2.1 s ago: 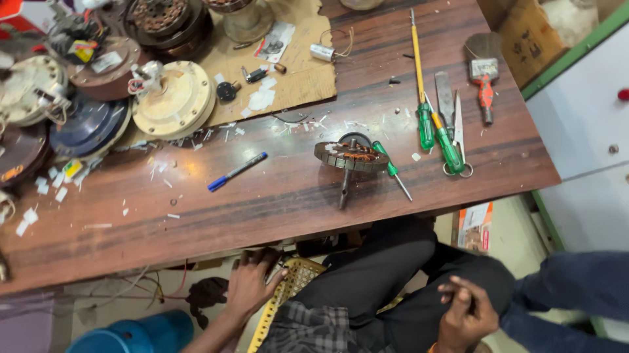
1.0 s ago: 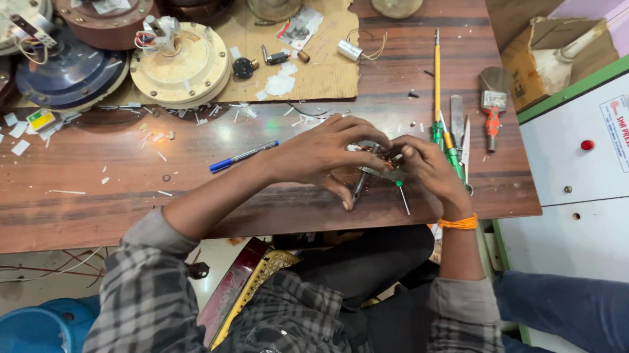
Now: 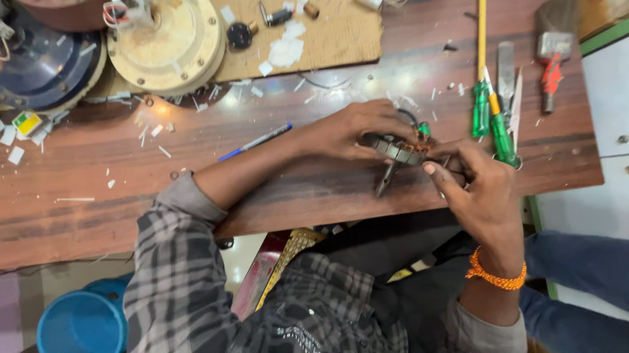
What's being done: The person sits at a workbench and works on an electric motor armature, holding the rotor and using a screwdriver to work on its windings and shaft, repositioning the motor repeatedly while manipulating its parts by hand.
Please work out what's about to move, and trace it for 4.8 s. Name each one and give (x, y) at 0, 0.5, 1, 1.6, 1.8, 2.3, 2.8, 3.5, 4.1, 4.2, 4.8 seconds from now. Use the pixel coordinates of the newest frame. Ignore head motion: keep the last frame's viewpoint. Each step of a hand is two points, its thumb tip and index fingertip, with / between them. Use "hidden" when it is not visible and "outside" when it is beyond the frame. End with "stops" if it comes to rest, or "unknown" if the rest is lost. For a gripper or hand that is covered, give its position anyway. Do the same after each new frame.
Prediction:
motor armature with copper windings and shaft: (401, 149) (400, 143) (401, 140) (398, 145) (396, 143) (382, 140) (390, 139) (397, 140) (399, 143) stops
left hand: (387, 169)/(415, 141) (382, 158)/(403, 130) (383, 157)/(406, 129) (377, 160)/(404, 130) (378, 161)/(400, 129) (366, 159)/(388, 129) (377, 156)/(395, 127) (381, 156)/(400, 127) (385, 158)/(403, 129) (384, 158)/(404, 128) (385, 162)/(405, 134)
right hand: (427, 167)/(436, 159) (462, 157)/(466, 151) (469, 125)/(470, 124) (466, 115)/(471, 111) (466, 121)/(482, 100) (431, 161)/(444, 141) (428, 171)/(423, 162) (448, 174)/(426, 165) (462, 155)/(450, 156) (464, 154)/(453, 154) (419, 206)/(419, 200)

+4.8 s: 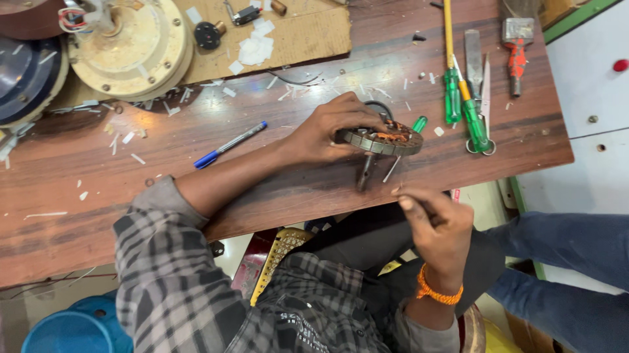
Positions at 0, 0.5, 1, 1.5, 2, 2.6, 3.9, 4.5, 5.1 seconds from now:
motor armature with copper windings and shaft: (380, 139) (383, 133) (385, 131) (382, 137) (381, 135) (378, 129) (384, 121) (384, 132) (388, 135)
small green-handled screwdriver: (404, 149) (404, 149) (428, 124) (427, 132) stops
left hand: (366, 157)/(383, 127) (373, 146)/(387, 119) (371, 145)/(391, 114) (369, 159)/(381, 125) (366, 156)/(378, 125) (358, 144)/(377, 150) (378, 146)/(368, 146) (375, 148)/(403, 97) (384, 150)/(402, 117)
right hand: (404, 197)/(403, 191) (416, 186)/(418, 175) (427, 141)/(432, 127) (414, 170)/(406, 166) (374, 162)/(385, 157) (370, 166)/(377, 158) (421, 100)/(425, 97) (410, 154)/(411, 149) (403, 162)/(407, 153)

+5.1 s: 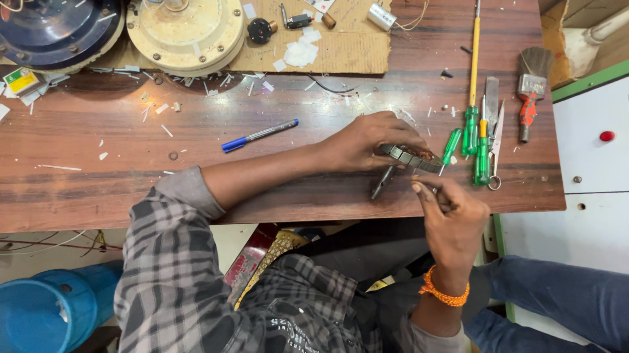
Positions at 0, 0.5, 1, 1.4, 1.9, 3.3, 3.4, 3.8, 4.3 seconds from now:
motor armature with copper windings and shaft: (408, 157) (405, 148) (402, 147) (401, 144) (401, 147) (407, 154) (406, 152) (399, 147) (402, 152)
left hand: (401, 170)/(425, 142) (382, 168)/(398, 169) (373, 186)/(391, 179) (384, 180)/(387, 169) (391, 167)/(391, 167) (383, 171)/(397, 170) (388, 176)/(394, 172) (387, 176)/(380, 169) (391, 177)/(381, 175)
right hand: (419, 184)/(424, 176) (394, 195)/(396, 191) (395, 207)/(398, 201) (414, 166)/(421, 163) (423, 135)/(423, 129) (398, 197)/(402, 194) (404, 206)/(409, 202) (422, 170)/(430, 167) (423, 132)/(423, 131)

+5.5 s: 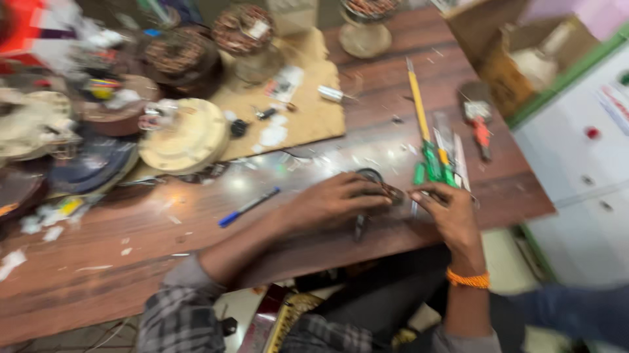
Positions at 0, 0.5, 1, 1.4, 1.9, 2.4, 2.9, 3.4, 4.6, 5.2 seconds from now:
left hand: (359, 213)/(389, 199) (356, 212)/(381, 196) (359, 216)/(379, 196) (362, 219)/(381, 193) (355, 219)/(378, 219) (360, 226)/(367, 217) (366, 211)/(356, 208) (365, 211)/(391, 180) (350, 217)/(379, 220) (354, 228)/(370, 216)
right hand: (414, 196)/(411, 190) (417, 213)/(413, 206) (410, 221)/(408, 214) (393, 236)/(387, 226) (387, 239)/(381, 233) (390, 237)/(390, 232) (386, 185)/(387, 181) (413, 179)/(417, 177) (377, 230)/(377, 229) (376, 232)/(376, 229)

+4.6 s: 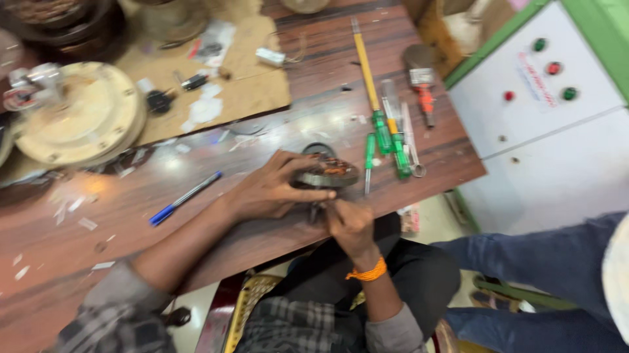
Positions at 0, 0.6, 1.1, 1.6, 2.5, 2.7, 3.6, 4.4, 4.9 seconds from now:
motor armature with copper windings and shaft: (322, 175) (322, 174) (315, 177) (313, 179) (320, 162) stops
left hand: (300, 195)/(331, 197) (305, 205)/(321, 192) (295, 210)/(314, 197) (290, 201)/(300, 195) (306, 188)/(322, 178) (304, 194)/(323, 177) (301, 198)/(319, 179) (298, 185)/(323, 181) (302, 187)/(327, 180)
right hand: (328, 204)/(327, 204) (327, 207)/(327, 204) (326, 209)/(325, 206) (319, 212)/(319, 205) (326, 191)/(327, 183) (328, 191)/(329, 185) (324, 195)/(325, 188) (326, 197)/(325, 188) (329, 197)/(330, 187)

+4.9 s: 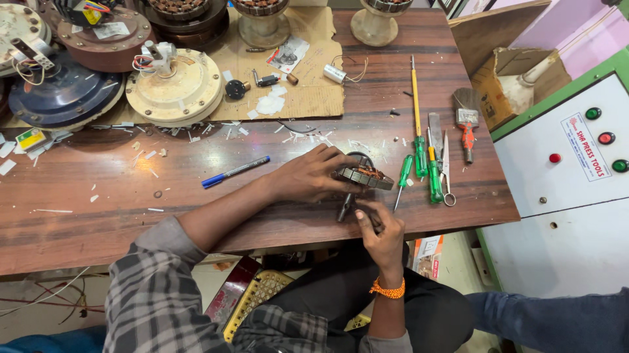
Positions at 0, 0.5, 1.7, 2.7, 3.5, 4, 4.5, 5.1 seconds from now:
left hand: (337, 195)/(362, 192) (336, 189)/(360, 193) (337, 190)/(362, 189) (360, 196)/(364, 196) (366, 186)/(366, 187) (361, 194)/(391, 171) (359, 193)/(379, 174) (360, 194)/(375, 168)
right hand: (359, 210)/(362, 202) (359, 212)/(362, 205) (363, 212)/(366, 208) (379, 164)/(382, 161) (396, 157)/(399, 157) (410, 170)/(412, 171) (393, 194)/(395, 194) (361, 202)/(364, 200)

